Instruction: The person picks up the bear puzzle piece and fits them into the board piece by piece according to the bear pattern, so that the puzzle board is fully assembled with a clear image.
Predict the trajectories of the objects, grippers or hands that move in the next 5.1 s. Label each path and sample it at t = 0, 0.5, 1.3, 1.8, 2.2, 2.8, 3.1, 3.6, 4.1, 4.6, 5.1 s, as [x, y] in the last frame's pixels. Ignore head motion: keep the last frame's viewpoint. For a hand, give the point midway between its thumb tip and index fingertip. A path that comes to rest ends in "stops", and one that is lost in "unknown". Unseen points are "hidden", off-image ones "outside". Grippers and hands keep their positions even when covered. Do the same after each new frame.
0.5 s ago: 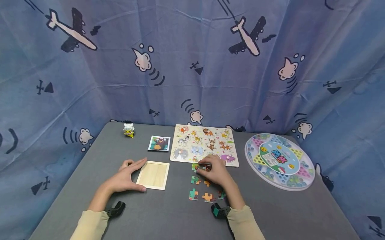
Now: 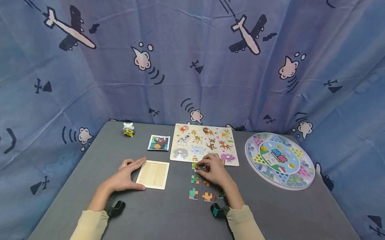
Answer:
green corner jigsaw piece: [195, 166] [195, 166] [194, 166] [194, 168] [196, 166] [195, 162] [192, 157] [178, 151] [160, 153] [151, 159] [148, 165]
right hand: [203, 168] [204, 168] [203, 168] [202, 168] [205, 166] [203, 162] [201, 157] [187, 152] [169, 153] [159, 159] [156, 166]

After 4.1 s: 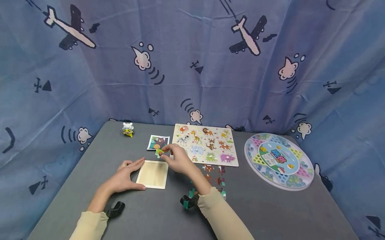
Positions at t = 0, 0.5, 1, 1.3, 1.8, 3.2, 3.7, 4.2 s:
green corner jigsaw piece: [159, 153] [150, 159] [148, 165] stops
right hand: [168, 153] [159, 159] [156, 166] [155, 165] [155, 166] [155, 166] [157, 163] [189, 151]

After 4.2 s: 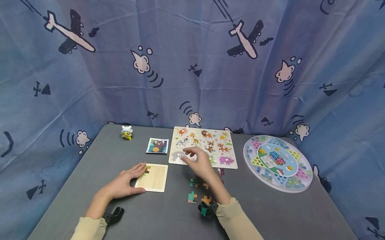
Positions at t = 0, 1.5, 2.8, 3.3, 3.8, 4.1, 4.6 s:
brown bear-face jigsaw piece: [207, 171] [207, 171] [206, 171] [206, 171] [207, 168] [211, 165] [199, 153]
right hand: [188, 154] [218, 171] [214, 172] [214, 171] [216, 168] [216, 165] [206, 154]

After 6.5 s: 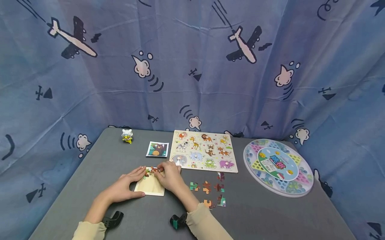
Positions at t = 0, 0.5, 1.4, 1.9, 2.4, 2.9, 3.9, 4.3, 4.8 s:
right hand: [162, 171] [162, 173] [161, 174] [162, 174] [163, 174] [163, 174] [163, 172] [168, 167] [201, 157]

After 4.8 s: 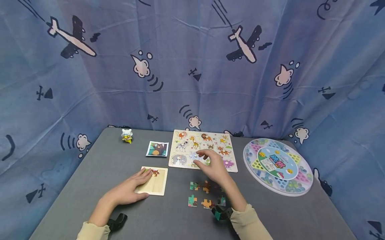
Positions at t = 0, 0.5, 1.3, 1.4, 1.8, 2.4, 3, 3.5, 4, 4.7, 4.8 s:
dark purple corner jigsaw piece: [221, 175] [221, 175] [221, 175] [221, 175] [221, 175] [221, 176] [220, 176] [222, 175] [220, 168] [207, 160] [204, 159]
right hand: [201, 157] [230, 166] [230, 176] [230, 176] [229, 176] [229, 176] [229, 177] [230, 174] [228, 168] [215, 159] [211, 158]

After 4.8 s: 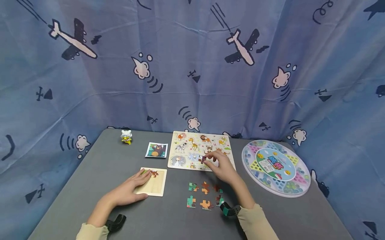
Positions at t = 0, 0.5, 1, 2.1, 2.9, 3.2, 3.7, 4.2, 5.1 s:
dark purple corner jigsaw piece: [203, 159] [184, 158] [165, 166] [162, 173] stops
right hand: [210, 159] [192, 158] [173, 166] [168, 174] [168, 175] [168, 175] [168, 175] [168, 175] [207, 167]

